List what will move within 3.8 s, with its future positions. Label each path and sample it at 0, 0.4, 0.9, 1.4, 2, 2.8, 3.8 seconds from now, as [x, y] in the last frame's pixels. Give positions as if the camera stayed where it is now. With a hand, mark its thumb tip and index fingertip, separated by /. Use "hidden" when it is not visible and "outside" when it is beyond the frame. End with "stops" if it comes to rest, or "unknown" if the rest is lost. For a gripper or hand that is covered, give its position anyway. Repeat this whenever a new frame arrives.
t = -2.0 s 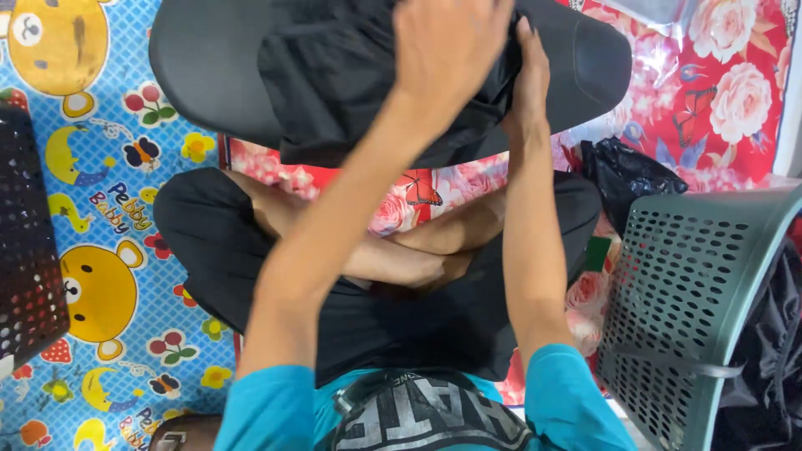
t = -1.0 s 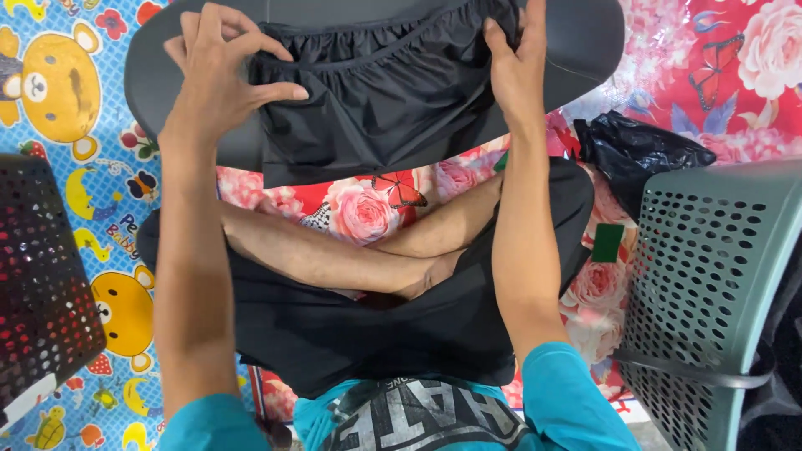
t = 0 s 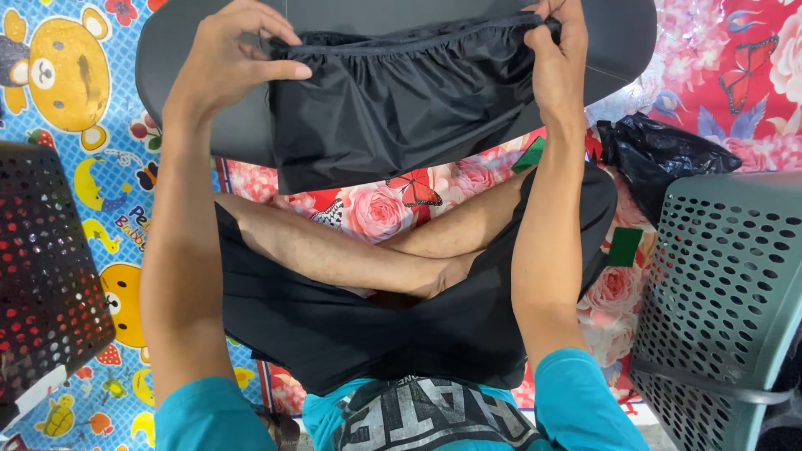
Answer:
left hand: [303, 74]/[292, 47] [296, 71]/[282, 35] [303, 114]/[293, 99] [284, 96]/[280, 68] [287, 87]/[261, 49] [297, 90]/[288, 71] [290, 45]/[296, 36]
right hand: [535, 36]/[533, 23] [545, 32]/[540, 12] [544, 32]/[538, 13] [544, 31]/[539, 18] [544, 31]/[541, 13] [556, 20]/outside [559, 27]/outside

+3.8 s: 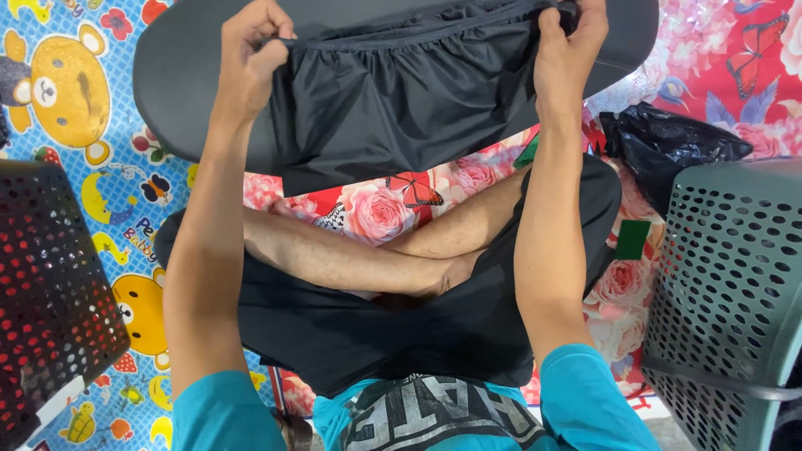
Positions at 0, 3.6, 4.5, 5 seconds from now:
black elastic-edged fabric seat cover: [411, 98] [376, 67] [418, 71] [400, 66]
left hand: [282, 50]/[288, 41] [278, 109]/[265, 100] [435, 81]/[419, 18] [436, 80]/[412, 17]

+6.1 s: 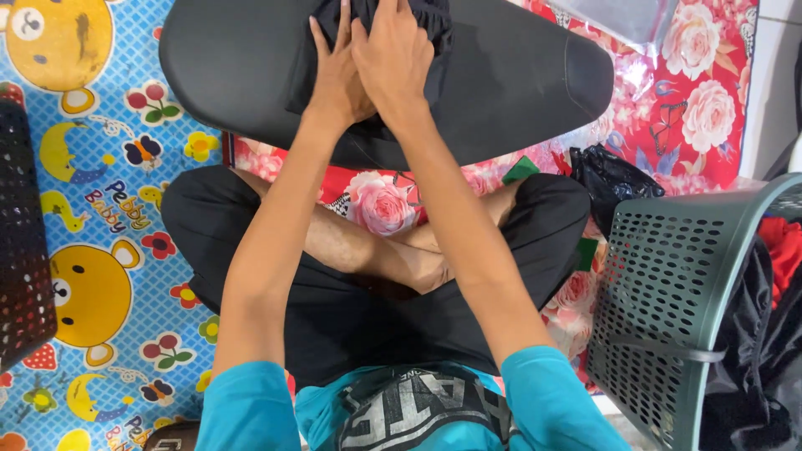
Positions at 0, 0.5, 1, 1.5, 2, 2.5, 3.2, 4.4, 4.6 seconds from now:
black elastic-edged fabric seat cover: [376, 65] [389, 69] [413, 81] [418, 92] [441, 92] [413, 92] [424, 96] [471, 85] [467, 88]
left hand: [385, 74]/[378, 24] [328, 38]/[307, 46] [364, 96]/[364, 110] [363, 95]/[369, 102] [406, 73]/[386, 89] [354, 92]/[355, 107] [381, 77]/[381, 89] unknown
right hand: [361, 24]/outside [351, 63]/[354, 24] [397, 77]/[392, 42] [411, 93]/[408, 46] [459, 93]/[435, 63] [441, 71]/[425, 32] [418, 93]/[416, 61] [539, 87]/[518, 88] [536, 86]/[520, 88]

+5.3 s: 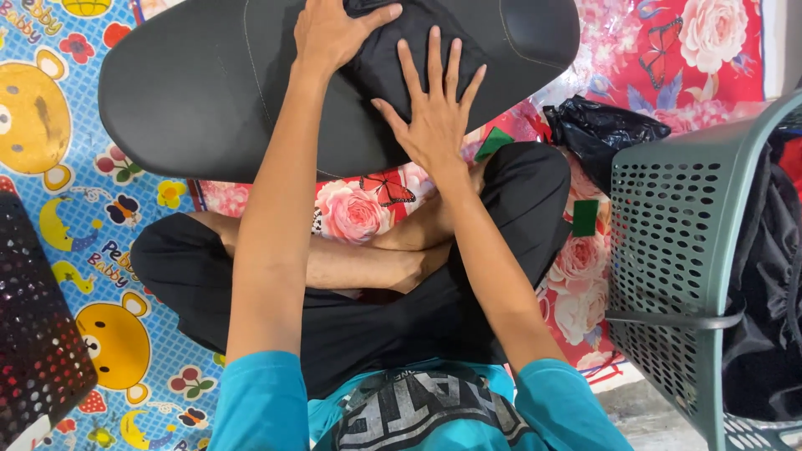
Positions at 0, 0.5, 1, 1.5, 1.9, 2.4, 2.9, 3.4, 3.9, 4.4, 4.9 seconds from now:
black elastic-edged fabric seat cover: [411, 56] [411, 57] [407, 55] [413, 53] [404, 54] [405, 54] [415, 54] [406, 64] [379, 88] [370, 92] [360, 98]
left hand: [392, 12]/outside [356, 21]/[342, 13] [331, 4]/[308, 22] [340, 41]/[338, 14] [318, 32]/[326, 28] [360, 9]/[344, 6] [384, 10]/[383, 8] [384, 75]/[364, 2] [350, 106]/[325, 60] [347, 102]/[319, 54] [349, 99]/[320, 56]
right hand: [373, 99]/[403, 43] [378, 102]/[396, 54] [373, 102]/[393, 53] [373, 99]/[396, 48] [372, 97]/[394, 48] [371, 99]/[393, 48] [371, 100]/[395, 47] [372, 122]/[422, 49] [436, 93]/[388, 52] [344, 104]/[341, 64] [368, 87]/[359, 52]

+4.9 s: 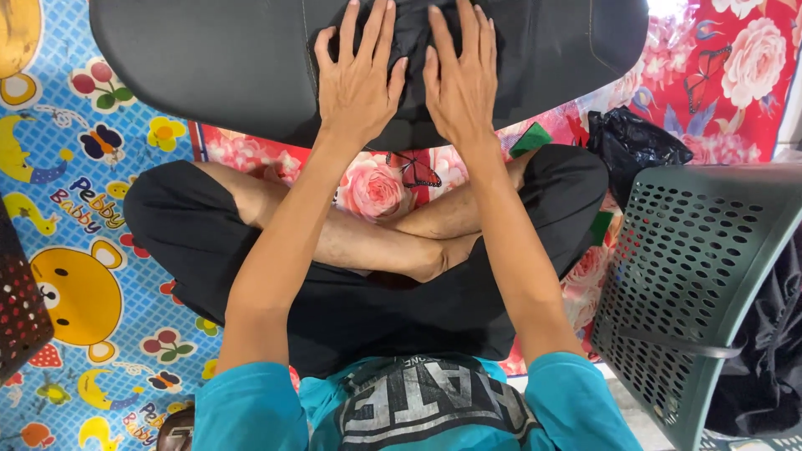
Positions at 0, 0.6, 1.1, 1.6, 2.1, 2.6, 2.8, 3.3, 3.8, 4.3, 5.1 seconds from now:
black elastic-edged fabric seat cover: [420, 60] [429, 59] [453, 87] [453, 87] [443, 70] [434, 66] [427, 67] [422, 68] stops
bright green scraper card: [530, 140] [530, 140] [530, 140] [503, 155] [526, 86] [438, 49] [445, 48] [441, 33] [429, 39] [433, 27] [434, 32]
left hand: [404, 59]/[388, 2] [403, 56]/[385, 2] [411, 59]/[395, 44] [403, 71]/[391, 34] [427, 72]/[390, 21] [429, 84]/[388, 10] [429, 85]/[387, 12] stops
right hand: [430, 51]/[434, 8] [476, 52]/[485, 10] [593, 246]/[607, 237] [523, 143]/[532, 130] [533, 90]/[562, 58] [430, 72]/[443, 83] [441, 69]/[447, 79] [437, 62]/[422, 35] [420, 56]/[410, 36] [434, 40]/[422, 18] [431, 48]/[417, 26]

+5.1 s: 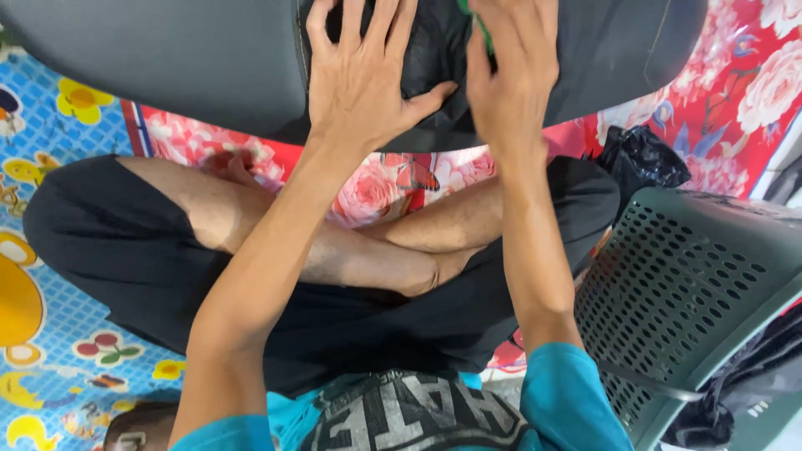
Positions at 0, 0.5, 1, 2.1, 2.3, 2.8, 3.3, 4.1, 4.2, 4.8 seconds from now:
black elastic-edged fabric seat cover: [445, 56] [454, 61] [451, 56] [461, 65] [460, 63] [461, 60] [451, 61] [474, 64] [463, 63] [471, 63]
bright green scraper card: [476, 19] [442, 32] [483, 5] [465, 15] outside [450, 33] [511, 17] [680, 59] [620, 60] [549, 45]
left hand: [452, 84]/outside [441, 85]/outside [451, 87]/outside [462, 88]/outside [454, 90]/outside [449, 83]/outside [465, 100]/outside [470, 92]/outside [468, 92]/outside [462, 85]/outside
right hand: [469, 41]/[461, 13] [442, 62]/[432, 37] [477, 38]/[472, 10] [473, 11]/outside outside [455, 61]/[447, 38] [499, 56]/[491, 36] [684, 65]/[691, 51] [614, 77]/[632, 57] [547, 72]/[557, 48]

